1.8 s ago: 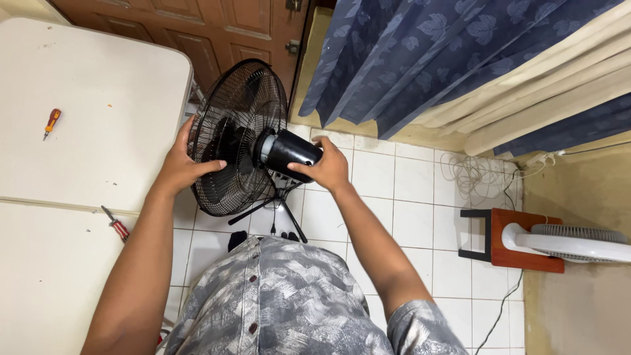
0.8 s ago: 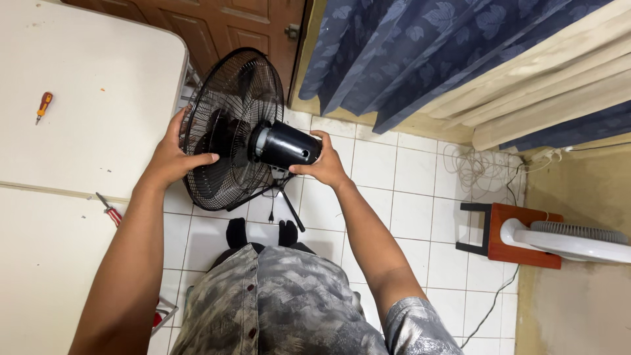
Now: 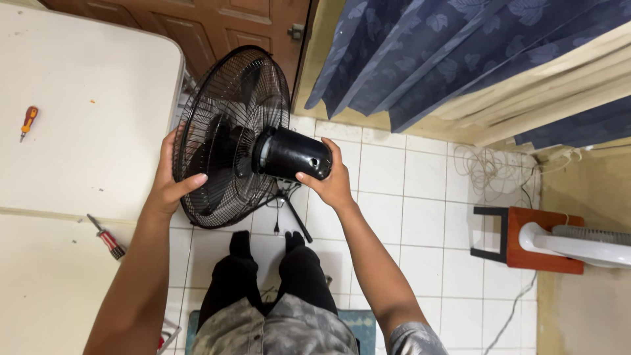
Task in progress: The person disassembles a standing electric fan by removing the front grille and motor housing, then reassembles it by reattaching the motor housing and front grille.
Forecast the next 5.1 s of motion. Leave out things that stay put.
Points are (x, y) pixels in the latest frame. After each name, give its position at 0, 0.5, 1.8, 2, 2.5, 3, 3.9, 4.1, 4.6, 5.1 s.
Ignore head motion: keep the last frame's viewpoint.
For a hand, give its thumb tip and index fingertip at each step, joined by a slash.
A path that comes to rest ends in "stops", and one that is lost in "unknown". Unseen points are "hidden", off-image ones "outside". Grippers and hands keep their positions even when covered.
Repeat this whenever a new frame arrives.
black standing fan: (234, 140) (229, 142) (230, 153) (224, 148) (229, 150) (229, 150) (233, 146) (233, 142) stops
black motor housing cover: (298, 156) (301, 151) (301, 142) (291, 136) (295, 140) (303, 138) (331, 150) (326, 150) (323, 154) (331, 156)
left hand: (202, 177)/(185, 126) (180, 172)/(182, 105) (224, 196)/(161, 143) (219, 189)/(159, 133) (210, 190)/(169, 122) (207, 192)/(171, 124) (217, 182)/(164, 134) (216, 181)/(165, 126) (215, 186)/(175, 128) (216, 183)/(175, 123)
right hand: (296, 177)/(322, 139) (302, 171)/(325, 135) (305, 152)/(327, 118) (295, 149)/(319, 116) (300, 151)/(322, 119) (299, 160)/(327, 120) (334, 177)/(349, 131) (326, 177)/(345, 130) (321, 181)/(346, 136) (331, 182)/(357, 135)

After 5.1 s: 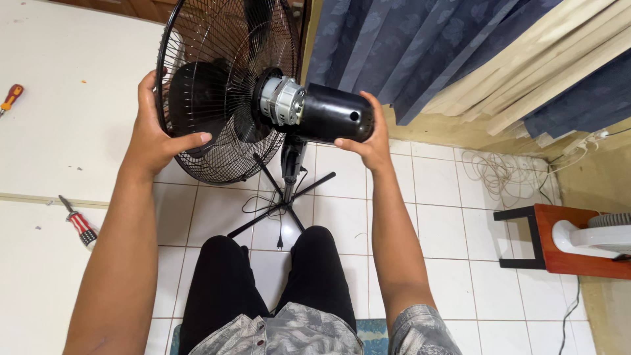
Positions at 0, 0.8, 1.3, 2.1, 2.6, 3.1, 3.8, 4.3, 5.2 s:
black motor housing cover: (335, 115) (314, 114) (318, 115) (330, 125) (310, 113) (308, 101) (300, 99) (316, 100) (307, 100)
left hand: (208, 137)/(163, 68) (154, 95)/(152, 57) (171, 101)/(173, 37) (173, 100)/(185, 43) (189, 113)/(192, 46) (174, 101)/(181, 38) (174, 95)/(182, 42) (177, 95)/(182, 41) (191, 107)/(187, 45)
right hand: (338, 143)/(361, 92) (315, 136)/(341, 91) (320, 135)/(345, 95) (331, 147)/(358, 101) (311, 138)/(342, 87) (305, 127)/(330, 79) (302, 120)/(329, 74) (328, 124)/(340, 75) (311, 123)/(332, 77)

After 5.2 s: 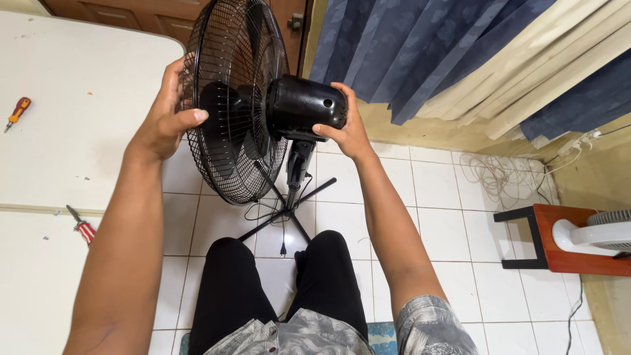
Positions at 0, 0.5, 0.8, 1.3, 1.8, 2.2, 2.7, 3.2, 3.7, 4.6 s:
black standing fan: (240, 106) (236, 104) (234, 104) (231, 104) (230, 106) (231, 102) (231, 107) (228, 127) (216, 148) (216, 142)
black motor housing cover: (309, 107) (301, 108) (296, 106) (293, 104) (302, 110) (304, 109) (301, 109) (298, 135) (291, 158) (293, 148)
left hand: (199, 117)/(194, 59) (187, 118)/(192, 58) (187, 124)/(190, 61) (179, 125)/(184, 61) (219, 125)/(156, 69) (225, 130)/(160, 78) (219, 151)/(167, 104) (205, 189)/(140, 124) (179, 178)/(146, 114) (141, 114)/(180, 99)
right hand: (314, 130)/(333, 85) (303, 129)/(317, 76) (287, 124)/(285, 78) (292, 133)/(277, 76) (312, 95)/(328, 90) (299, 134)/(339, 95) (302, 137)/(331, 95) (303, 167)/(324, 115) (299, 190)/(317, 134) (300, 173)/(313, 122)

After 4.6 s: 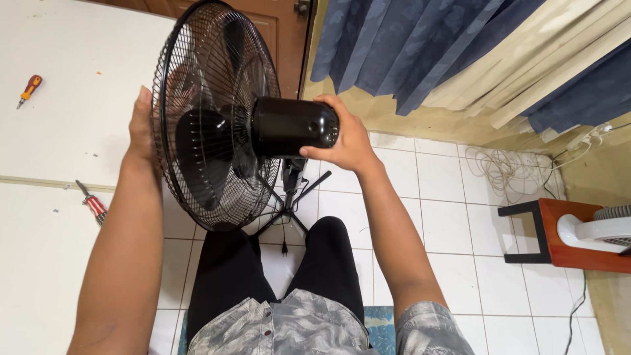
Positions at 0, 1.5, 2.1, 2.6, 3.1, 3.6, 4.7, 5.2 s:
black standing fan: (220, 120) (221, 86) (219, 90) (208, 109) (207, 107) (206, 106) (204, 100) (210, 96)
black motor housing cover: (297, 127) (271, 127) (271, 130) (273, 131) (271, 129) (272, 126) (271, 119) (270, 118)
left hand: (145, 88)/(184, 76) (164, 115)/(118, 61) (230, 139)/(209, 113) (261, 141)/(245, 118) (261, 137)/(244, 118) (257, 124)/(241, 105) (250, 117)/(237, 104) (250, 118)/(241, 105)
right hand: (304, 153)/(317, 101) (273, 162)/(297, 108) (268, 160)/(291, 108) (273, 155)/(286, 101) (274, 150)/(266, 97) (273, 143)/(256, 92) (268, 126)/(255, 86) (268, 137)/(298, 104)

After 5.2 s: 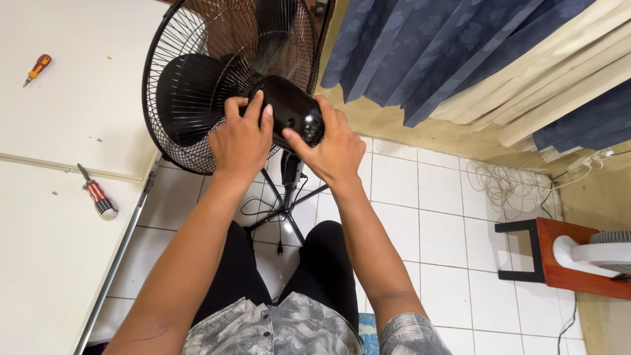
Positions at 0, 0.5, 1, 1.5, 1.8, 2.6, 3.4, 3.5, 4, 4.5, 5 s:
black standing fan: (232, 84) (233, 82) (231, 81) (233, 84) (231, 84) (233, 84) (230, 87) (231, 87) (230, 92) (234, 92) (232, 102)
black motor housing cover: (289, 111) (291, 114) (290, 115) (291, 117) (293, 114) (284, 111) (288, 111) (289, 111) (286, 107) (297, 106) (303, 114)
left hand: (269, 110)/(260, 96) (267, 111)/(259, 94) (268, 114)/(258, 95) (270, 114)/(262, 95) (268, 112)/(259, 95) (261, 118)/(255, 98) (210, 102)/(149, 56) (203, 102)/(144, 54) (205, 111)/(143, 37) (159, 92)/(176, 52) (160, 44)/(199, 37)
right hand: (286, 131)/(318, 100) (282, 129)/(286, 76) (288, 126)/(277, 77) (287, 123)/(281, 81) (286, 104)/(290, 79) (281, 148)/(300, 92) (294, 146)/(310, 92) (293, 147)/(310, 93) (287, 139)/(304, 86) (306, 140)/(326, 86) (310, 149)/(325, 95)

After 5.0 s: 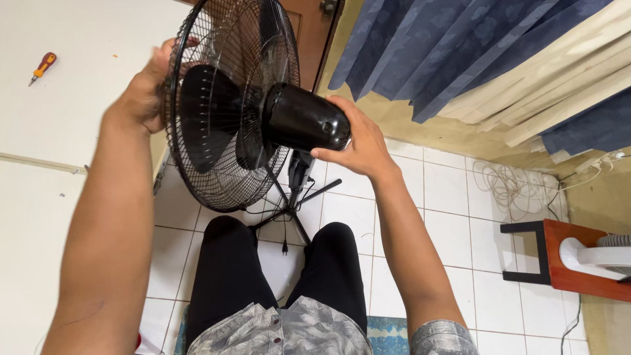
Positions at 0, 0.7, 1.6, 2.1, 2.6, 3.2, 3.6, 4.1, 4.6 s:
black standing fan: (235, 107) (258, 114) (261, 122) (260, 121) (248, 124) (242, 125) (245, 124) (250, 120) (250, 120)
black motor housing cover: (307, 119) (324, 135) (331, 137) (326, 133) (310, 138) (309, 142) (310, 141) (314, 133) (317, 131)
left hand: (161, 49)/(200, 41) (226, 113)/(238, 30) (222, 111)/(229, 37) (220, 114)/(228, 35) (205, 97)/(225, 29) (193, 94)/(219, 37) (203, 106)/(223, 32) (209, 97)/(221, 32) (206, 97)/(219, 34)
right hand: (314, 155)/(329, 100) (322, 167)/(349, 117) (329, 171)/(349, 118) (317, 145)/(331, 95) (299, 156)/(307, 99) (299, 169)/(293, 115) (300, 164)/(294, 109) (303, 151)/(323, 105) (315, 150)/(355, 106)

